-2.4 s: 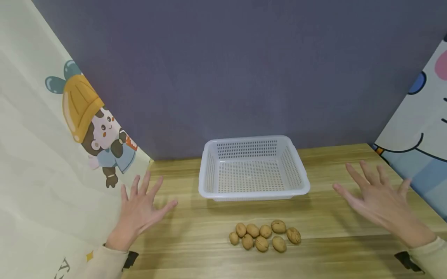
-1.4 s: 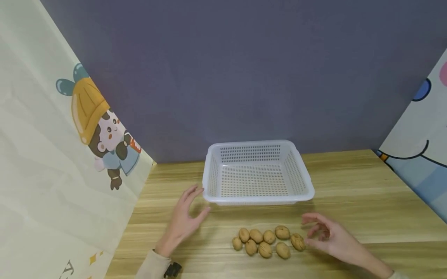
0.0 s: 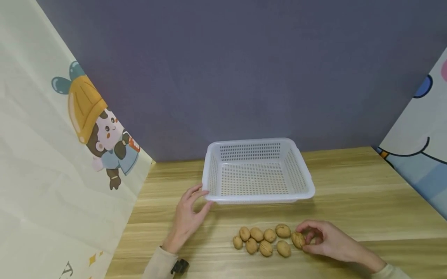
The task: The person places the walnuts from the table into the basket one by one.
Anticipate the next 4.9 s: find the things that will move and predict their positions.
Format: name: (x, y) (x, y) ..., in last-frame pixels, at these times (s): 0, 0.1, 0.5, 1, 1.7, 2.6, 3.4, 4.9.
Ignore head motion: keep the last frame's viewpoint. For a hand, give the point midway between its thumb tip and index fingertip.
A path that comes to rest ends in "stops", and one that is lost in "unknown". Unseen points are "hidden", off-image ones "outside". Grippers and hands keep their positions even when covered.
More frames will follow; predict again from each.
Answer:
brown walnut: (298, 240) (299, 240) (300, 232) (292, 204) (268, 155) (254, 158) (255, 165) (256, 167)
right hand: (304, 243) (304, 243) (307, 234) (298, 205) (272, 155) (257, 159) (258, 166) (268, 162)

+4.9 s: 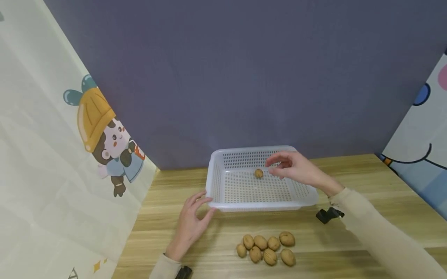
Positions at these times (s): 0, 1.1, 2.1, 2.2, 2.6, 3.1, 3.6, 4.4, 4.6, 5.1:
brown walnut: (287, 239) (287, 239) (286, 239) (287, 239) (289, 235) (287, 226) (283, 211) (269, 171) (264, 162) (254, 156)
right hand: (271, 169) (290, 233) (292, 241) (292, 242) (294, 238) (295, 229) (291, 213) (275, 171) (269, 162) (257, 156)

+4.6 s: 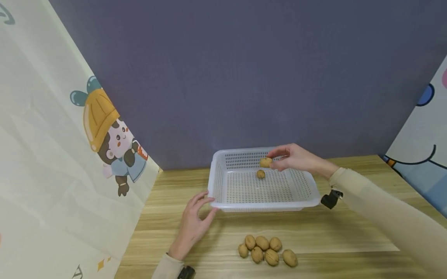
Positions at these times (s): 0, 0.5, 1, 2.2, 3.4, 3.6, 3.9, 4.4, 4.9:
brown walnut: (266, 163) (256, 156) (253, 161) (251, 174) stops
right hand: (271, 162) (259, 156) (255, 160) (254, 172) (267, 175) (272, 188) (279, 208) (288, 238) (291, 250)

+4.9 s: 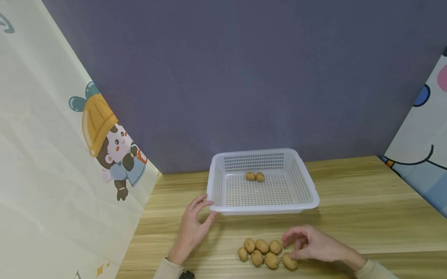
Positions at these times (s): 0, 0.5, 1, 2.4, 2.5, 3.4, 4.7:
brown walnut: (290, 262) (288, 263) (289, 262) (281, 196) (278, 187) (262, 150) (267, 171)
right hand: (291, 252) (293, 261) (295, 264) (287, 196) (285, 188) (266, 150) (270, 171)

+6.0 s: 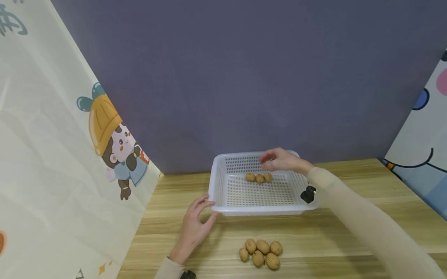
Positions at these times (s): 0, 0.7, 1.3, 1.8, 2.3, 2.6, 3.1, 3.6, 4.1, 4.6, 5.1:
brown walnut: (276, 248) (276, 248) (276, 248) (276, 248) (278, 249) (278, 247) (279, 238) (276, 224) (269, 194) (259, 169) (253, 165)
right hand: (263, 164) (264, 192) (268, 236) (275, 249) (280, 253) (280, 250) (282, 241) (280, 227) (273, 196) (262, 170) (254, 167)

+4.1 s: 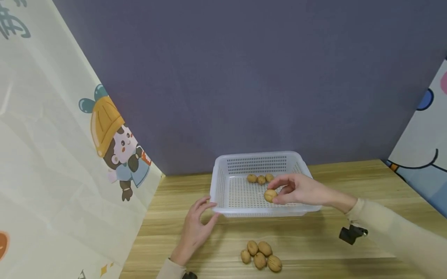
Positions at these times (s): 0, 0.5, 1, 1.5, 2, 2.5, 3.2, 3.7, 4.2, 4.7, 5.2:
brown walnut: (270, 195) (260, 170) (255, 166) (254, 176) (254, 182) stops
right hand: (274, 197) (263, 171) (256, 168) (256, 175) (255, 184) (257, 186) (257, 171) (262, 187) (266, 216) (268, 243) (267, 253)

